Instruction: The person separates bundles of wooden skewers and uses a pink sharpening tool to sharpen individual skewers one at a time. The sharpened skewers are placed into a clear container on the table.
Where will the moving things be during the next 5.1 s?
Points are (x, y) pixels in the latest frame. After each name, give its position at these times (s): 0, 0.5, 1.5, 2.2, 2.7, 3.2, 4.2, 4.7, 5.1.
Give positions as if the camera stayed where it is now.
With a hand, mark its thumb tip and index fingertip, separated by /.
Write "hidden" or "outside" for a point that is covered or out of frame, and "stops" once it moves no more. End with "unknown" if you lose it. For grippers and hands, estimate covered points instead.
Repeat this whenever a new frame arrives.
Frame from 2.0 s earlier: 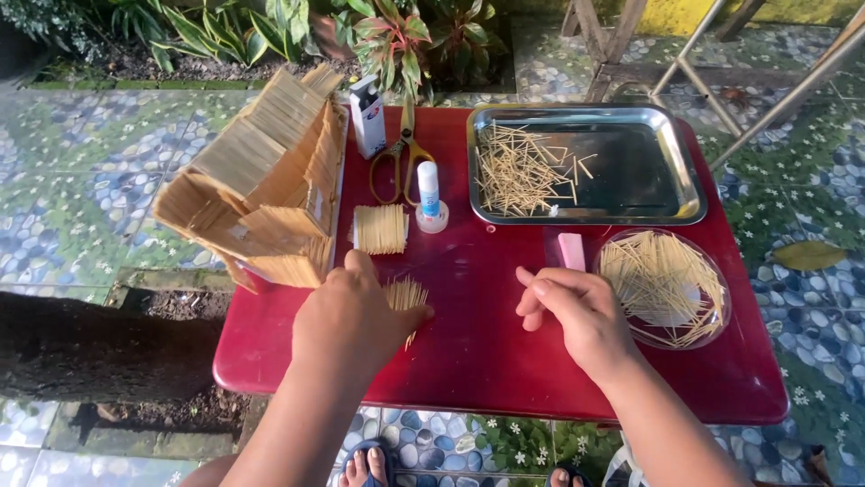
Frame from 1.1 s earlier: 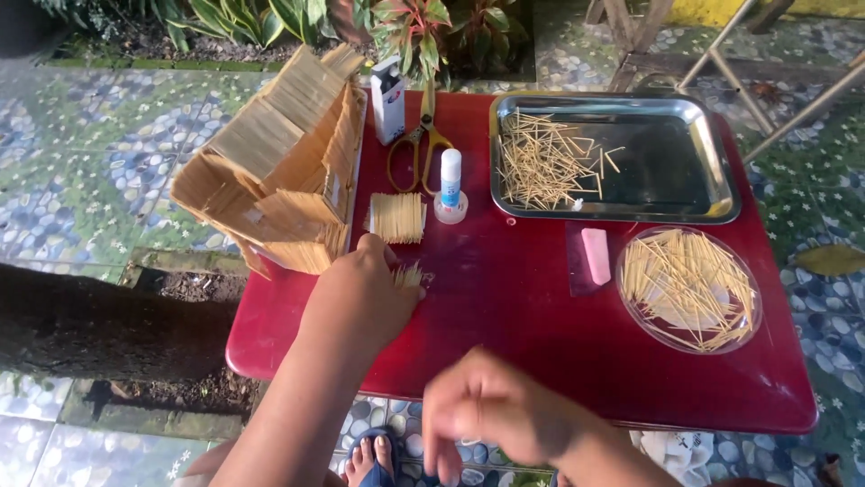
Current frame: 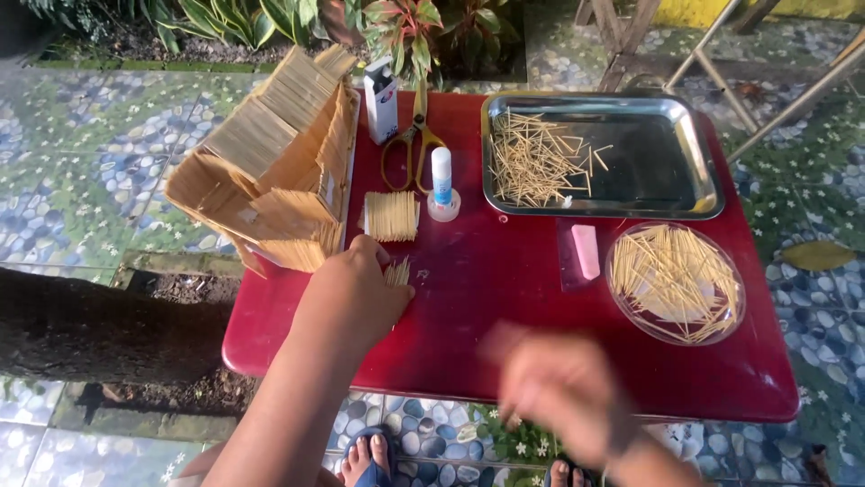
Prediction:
pink sharpening block: (585, 252) (585, 252) (585, 252) (585, 252) (595, 249) (592, 218) (661, 230) (723, 261) (718, 266)
left hand: (407, 291)/(380, 265) (406, 292)/(380, 268) (400, 292)/(381, 266) (404, 283)/(387, 271) (482, 287)/(469, 279) (493, 302)/(490, 298) (504, 298)/(502, 303) stops
right hand: (521, 372)/(510, 404) (394, 434)/(401, 461) (518, 304)/(495, 321) (547, 273)/(525, 274) (603, 245)/(608, 240) (588, 227)/(601, 205) (668, 237)/(633, 217) (691, 288)/(718, 296) (694, 293)/(716, 309)

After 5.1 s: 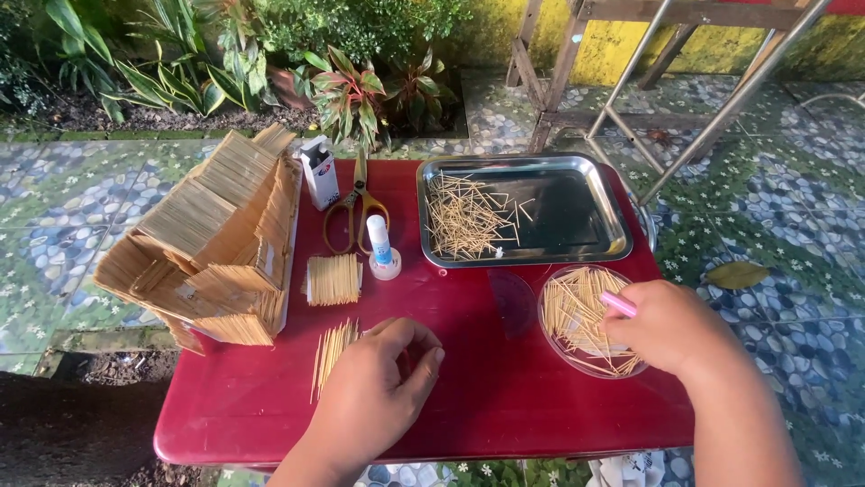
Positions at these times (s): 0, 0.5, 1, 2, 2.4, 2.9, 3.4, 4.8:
pink sharpening block: (619, 303) (527, 304) (485, 335) (469, 338) (467, 343) (464, 344) (459, 344) (520, 278)
thin wooden skewer: hidden (484, 300) (431, 318) (447, 338) (447, 334) (440, 342) (450, 347) hidden
left hand: (435, 353)/(432, 359) (448, 347)/(450, 345) (435, 336)/(436, 345) (445, 354)/(445, 373) (444, 352)/(446, 369) (434, 345)/(431, 356) (454, 369)/(447, 380) (367, 364)/(362, 357)
right hand: (609, 327)/(628, 341) (495, 326)/(500, 338) (475, 325)/(468, 350) (465, 339)/(489, 367) (457, 341)/(467, 370) (461, 350)/(451, 362) (455, 343)/(476, 376) (519, 280)/(525, 316)

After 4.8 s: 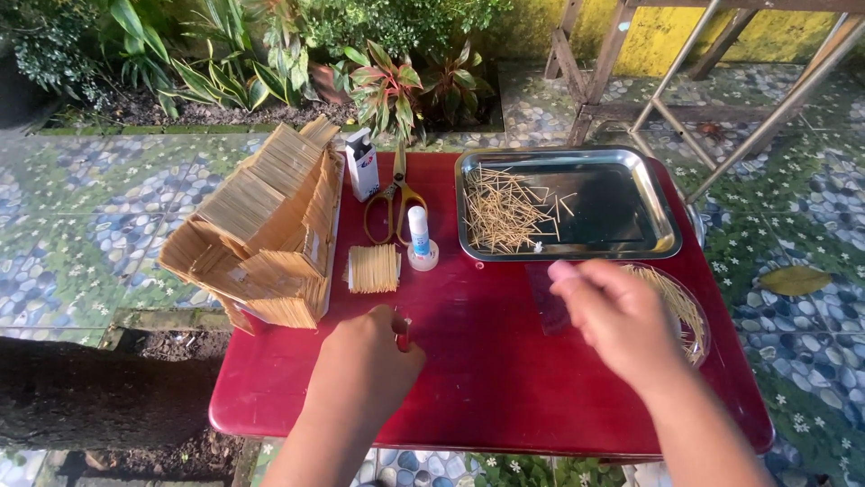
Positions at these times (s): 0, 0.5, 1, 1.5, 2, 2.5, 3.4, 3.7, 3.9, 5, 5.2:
pink sharpening block: (562, 273) (721, 287) (676, 292) (659, 286) (590, 279) (639, 262) (547, 325) (606, 282) (599, 281) (604, 295) (609, 288)
round clear container of skewers: (672, 314) (648, 321) (618, 334) (602, 330) (519, 328) (515, 321) (520, 325) (515, 320) (514, 305) (539, 339) (541, 340)
left hand: (404, 353)/(399, 346) (401, 353)/(388, 335) (476, 363)/(476, 353) (497, 368)/(497, 342) (447, 317)/(476, 320) (436, 311)/(465, 314) (448, 317)/(479, 317) (441, 319)/(472, 318) (444, 321)/(464, 324) (463, 344)/(502, 334) (462, 346)/(501, 334)
right hand: (560, 276)/(565, 313) (710, 302)/(720, 292) (670, 305)/(684, 302) (651, 300)/(655, 302) (572, 285)/(566, 311) (617, 267)/(599, 273) (553, 340)/(514, 305) (588, 295)/(566, 276) (582, 289)/(582, 302) (575, 301)/(564, 294) (607, 288)/(607, 301)

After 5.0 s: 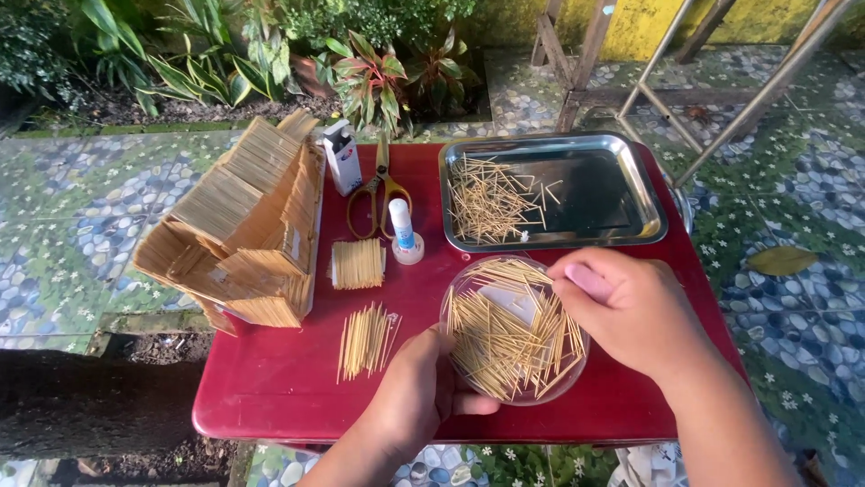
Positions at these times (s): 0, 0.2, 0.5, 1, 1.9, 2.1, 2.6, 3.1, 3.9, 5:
round clear container of skewers: (515, 330) (515, 331) (518, 334) (523, 347) (524, 351) (526, 352) (529, 348) (525, 343) (531, 347) (520, 329)
left hand: (449, 336)/(489, 325) (448, 338)/(488, 324) (449, 336)/(490, 325) (461, 347)/(503, 334) (466, 351)/(504, 344) (470, 353)/(506, 346) (465, 351)/(501, 348) (460, 342)/(501, 335) (467, 349)/(500, 353) (453, 336)/(490, 327)
right hand: (560, 288)/(550, 282) (592, 274)/(594, 288) (587, 295)/(582, 279) (533, 328)/(535, 332) (548, 338)/(556, 345) (546, 336)/(555, 341) (566, 236)/(555, 223) (557, 325)/(556, 333) (560, 340)/(560, 351) (590, 257)/(577, 244)

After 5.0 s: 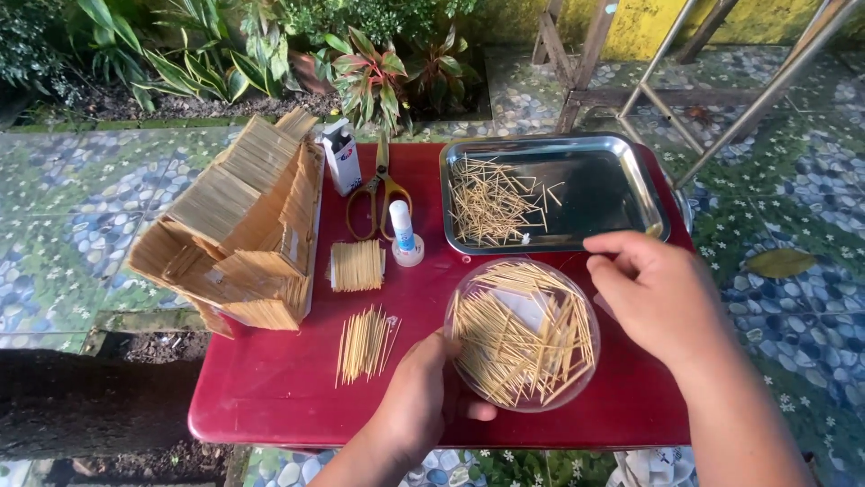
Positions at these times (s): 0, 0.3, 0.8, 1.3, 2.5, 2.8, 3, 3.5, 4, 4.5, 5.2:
pink sharpening block: hidden hidden hidden hidden hidden hidden hidden (623, 293) (622, 298) (692, 284) (653, 273)
round clear container of skewers: (522, 334) (519, 328) (514, 326) (516, 329) (517, 325) (514, 320) (515, 321) (524, 332) (555, 344) (616, 316) (614, 317)
left hand: (453, 342)/(491, 332) (451, 337)/(487, 328) (454, 344)/(489, 327) (455, 345)/(492, 328) (451, 341)/(488, 327) (452, 339)/(486, 323) (452, 345)/(485, 329) (461, 353)/(491, 340) (497, 356)/(517, 348) (493, 365)/(509, 346) (447, 337)/(467, 331)
right hand: (593, 263)/(580, 249) (590, 269)/(577, 268) (535, 307)/(528, 300) (533, 315)/(528, 311) (573, 282)/(566, 274) (580, 277)/(558, 280) (599, 277)/(572, 277) (623, 304)/(625, 311) (602, 309)/(603, 339) (669, 288)/(664, 315) (627, 282)/(623, 270)

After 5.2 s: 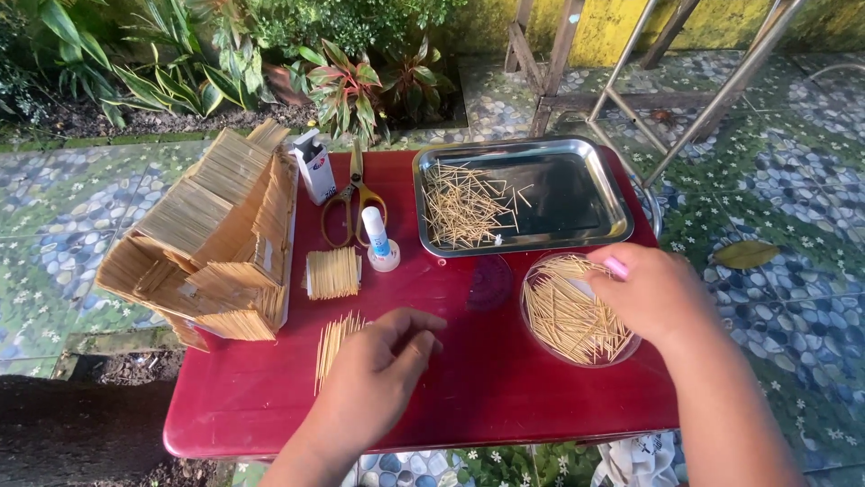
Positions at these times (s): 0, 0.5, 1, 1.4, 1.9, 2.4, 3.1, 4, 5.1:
pink sharpening block: (616, 266) (590, 280) (591, 279) (602, 267) (492, 319) (484, 313) (452, 331) (454, 307) (455, 334)
thin wooden skewer: hidden hidden hidden hidden (459, 326) (418, 306) (448, 322) stops
left hand: (421, 337)/(442, 330) (425, 339)/(443, 333) (427, 341)/(443, 336) (426, 339)/(444, 335) (454, 338)/(456, 327) (425, 323)/(425, 306) (448, 345)/(446, 348) (440, 343)/(447, 359) (447, 348)/(447, 357)
right hand: (593, 276)/(590, 265) (580, 284)/(563, 264) (578, 283)/(574, 284) (581, 273)/(577, 286) (464, 336)/(460, 345) (475, 331)/(452, 306) (454, 336)/(457, 356) (455, 319)/(471, 348) (451, 333)/(455, 359)

